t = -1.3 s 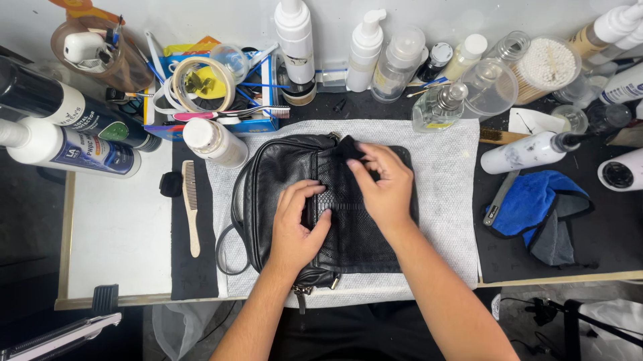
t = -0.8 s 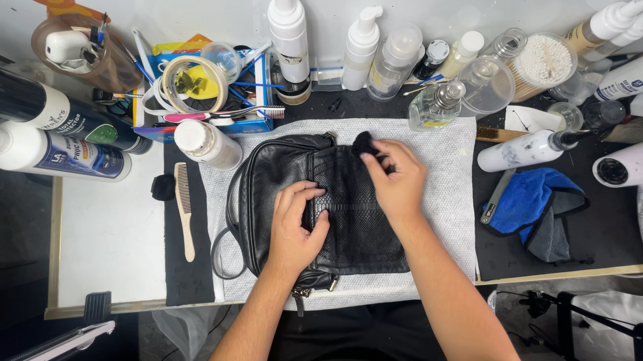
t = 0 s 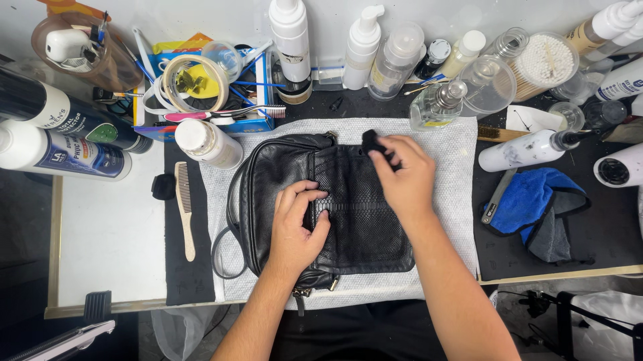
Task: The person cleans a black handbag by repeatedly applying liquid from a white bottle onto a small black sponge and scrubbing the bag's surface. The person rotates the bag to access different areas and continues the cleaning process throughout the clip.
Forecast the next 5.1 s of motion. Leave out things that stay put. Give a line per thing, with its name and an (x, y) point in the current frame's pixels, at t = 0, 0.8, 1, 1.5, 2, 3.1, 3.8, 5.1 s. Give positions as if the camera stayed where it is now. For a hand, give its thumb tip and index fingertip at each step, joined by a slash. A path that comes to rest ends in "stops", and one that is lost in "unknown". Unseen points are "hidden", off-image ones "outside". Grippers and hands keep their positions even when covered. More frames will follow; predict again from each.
small black sponge: (371, 141) (395, 145) (392, 140) (405, 163) (419, 199) (360, 266) (373, 252) (380, 194)
left hand: (324, 215)/(323, 195) (326, 214)/(326, 197) (325, 215)/(325, 198) (326, 215)/(326, 199) (326, 215)/(327, 200) (298, 220)/(307, 199) (293, 216)/(304, 194) (326, 211)/(328, 187)
right hand: (373, 154)/(379, 140) (403, 158)/(402, 144) (399, 153)/(400, 141) (414, 171)/(411, 160) (435, 211)/(431, 205) (371, 280)/(366, 269) (385, 263)/(381, 257) (388, 208)/(388, 192)

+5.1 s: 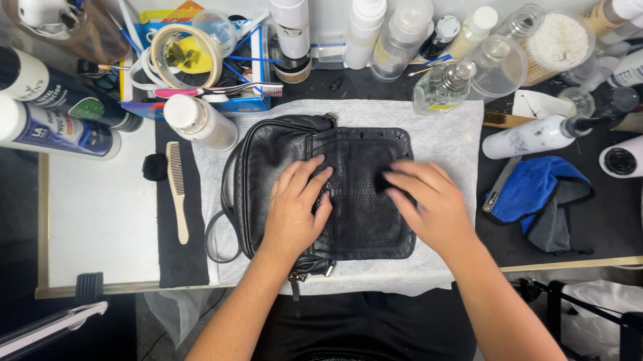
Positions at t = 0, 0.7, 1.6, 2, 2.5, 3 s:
small black sponge: (383, 179) (371, 134) (397, 137) (414, 143) (404, 130) (407, 137)
right hand: (390, 194)/(391, 176) (376, 143)/(373, 136) (408, 150)/(398, 142) (422, 152)/(421, 143) (405, 144)/(403, 136) (414, 146)/(410, 138)

